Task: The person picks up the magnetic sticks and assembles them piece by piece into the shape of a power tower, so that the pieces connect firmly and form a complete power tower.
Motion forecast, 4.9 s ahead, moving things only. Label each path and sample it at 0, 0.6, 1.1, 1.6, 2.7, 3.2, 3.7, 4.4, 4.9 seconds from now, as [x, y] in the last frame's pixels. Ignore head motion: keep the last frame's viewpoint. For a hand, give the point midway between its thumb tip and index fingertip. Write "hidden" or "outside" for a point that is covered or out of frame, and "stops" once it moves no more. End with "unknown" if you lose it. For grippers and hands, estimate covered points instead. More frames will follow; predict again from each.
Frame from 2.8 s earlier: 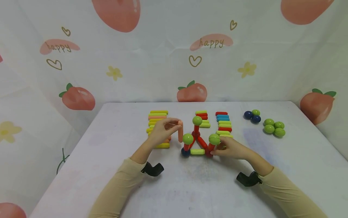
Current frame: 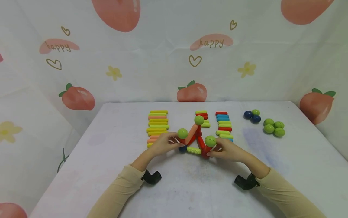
magnetic stick and ball tower: [196, 140] [196, 140] [196, 140] [196, 140] [197, 140] [197, 140] [194, 143] [191, 145] [191, 145]
long pink magnetic stick: [191, 134] [191, 134] [191, 134] [193, 131] [193, 130] [192, 131] [186, 134] [182, 138] [182, 138]
long yellow magnetic stick: [150, 145] [163, 146] [163, 140] [186, 130] [196, 143] [195, 144] [195, 147] stops
long pink magnetic stick: [152, 141] [152, 141] [152, 141] [152, 141] [152, 141] [152, 141] [152, 141] [158, 141] [162, 142]
left hand: [181, 145] [166, 148] [167, 135] [181, 127] [191, 138] [188, 139] [186, 149] [167, 144] [164, 143]
right hand: [206, 153] [207, 153] [207, 153] [207, 153] [208, 153] [207, 153] [205, 148] [203, 147] [203, 147]

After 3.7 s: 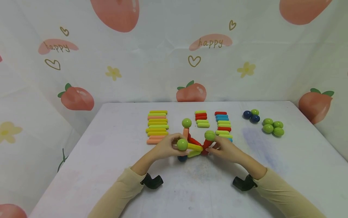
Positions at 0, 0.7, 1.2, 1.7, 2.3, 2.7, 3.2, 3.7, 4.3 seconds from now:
long pink magnetic stick: [185, 134] [182, 138] stops
long pink magnetic stick: [154, 142] [159, 142] [162, 142] [166, 132] [189, 118] [187, 117] [176, 112] [174, 113] [186, 120]
left hand: [186, 149] [167, 144] [164, 143] [167, 130] [191, 119] [190, 115] [171, 103] [169, 105] [187, 119]

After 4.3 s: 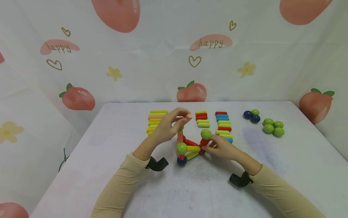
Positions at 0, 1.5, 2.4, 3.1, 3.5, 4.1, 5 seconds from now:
long pink magnetic stick: [186, 119] [192, 126] [191, 135] [192, 136] stops
left hand: [188, 119] [194, 127] [194, 136] [197, 138] [186, 123] [182, 125] [177, 162]
right hand: [201, 147] [202, 148] [200, 148] [200, 147] [200, 148] [199, 148] [219, 140]

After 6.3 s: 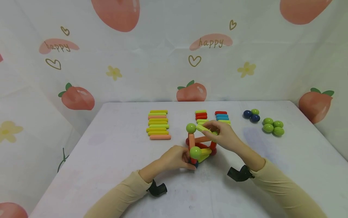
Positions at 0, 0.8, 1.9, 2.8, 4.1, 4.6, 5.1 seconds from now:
long pink magnetic stick: [192, 140] [189, 139] [203, 142] [192, 137] hidden hidden hidden
long yellow magnetic stick: [205, 152] [196, 153] [196, 152] [187, 148] [201, 151] [201, 152] [193, 152]
short lime green magnetic stick: [203, 129] [201, 135] [212, 147] [201, 139] [207, 130] [206, 130] [203, 136]
short blue magnetic stick: [225, 140] [222, 140] [204, 133] [192, 131] [196, 132] [196, 133] [190, 133]
short lime green magnetic stick: hidden hidden hidden [223, 137] [201, 142] [200, 144] [194, 144]
left hand: [191, 167] [181, 162] [188, 142] [177, 134] [186, 143] [187, 146] [180, 143]
right hand: [202, 130] [220, 140] [203, 136] [221, 135] [200, 146] [199, 148] [217, 127]

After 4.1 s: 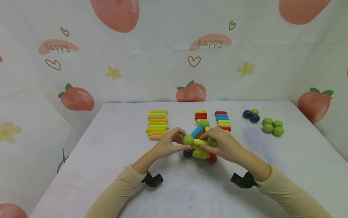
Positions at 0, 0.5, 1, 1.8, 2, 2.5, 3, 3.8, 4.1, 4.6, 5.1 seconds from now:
magnetic stick and ball tower: [200, 144] [199, 144] [195, 145] [197, 142] [197, 142] [197, 141] [193, 138] [195, 136] [195, 136] [190, 136] [196, 136]
long yellow magnetic stick: [201, 151] [201, 152] [193, 152] [193, 148] [193, 148] [193, 147] [190, 145] [194, 144] [194, 144] [187, 143] [194, 144]
short lime green magnetic stick: [207, 130] [206, 130] [203, 136] [206, 136] [206, 136] [206, 136] [200, 130] [201, 127] [201, 127] [197, 128] [203, 128]
short blue magnetic stick: [196, 132] [195, 133] [190, 133] [196, 129] [196, 129] [196, 129] [188, 126] [188, 126] [188, 126] [185, 124] [190, 125]
short lime green magnetic stick: [201, 142] [200, 144] [193, 144] [194, 140] [194, 140] [194, 140] [190, 137] [194, 136] [194, 136] [187, 134] [194, 136]
short lime green magnetic stick: [220, 132] [220, 132] [220, 132] [216, 114] [211, 116] [208, 118] [199, 113] [197, 111] [196, 110] [196, 110] [200, 112]
short red magnetic stick: [226, 128] [226, 128] [226, 128] [226, 128] [226, 128] [226, 128] [225, 132] [210, 129] [209, 129] [202, 131] [209, 132]
left hand: [186, 143] [187, 146] [180, 143] [183, 134] [183, 134] [183, 134] [178, 135] [180, 137] [180, 137] [175, 132] [181, 135]
right hand: [200, 146] [199, 148] [217, 127] [215, 116] [210, 117] [214, 115] [222, 133] [210, 129] [215, 120] [224, 127] [224, 130]

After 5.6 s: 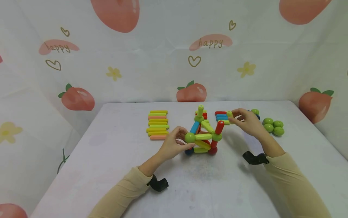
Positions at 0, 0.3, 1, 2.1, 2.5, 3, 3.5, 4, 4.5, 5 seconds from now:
magnetic stick and ball tower: [203, 136] [205, 136] [202, 137] [196, 138] stops
long yellow magnetic stick: [203, 145] [206, 146] hidden [196, 147] stops
short lime green magnetic stick: [203, 137] [206, 138] hidden [196, 140] stops
short red magnetic stick: [219, 128] [222, 127] [224, 123] [212, 132] stops
short lime green magnetic stick: [230, 115] [236, 109] [195, 132] [183, 130] stops
dark blue magnetic ball: [258, 117] [258, 117] [258, 117] [255, 118] [255, 118] [245, 112] [205, 100] [200, 104] stops
left hand: [190, 140] [190, 142] [188, 142] [178, 139] [178, 139] [180, 139] stops
right hand: [229, 117] [234, 110] [194, 135] [245, 112] [254, 115] [243, 110] [206, 99] [207, 99] [246, 105] [240, 111]

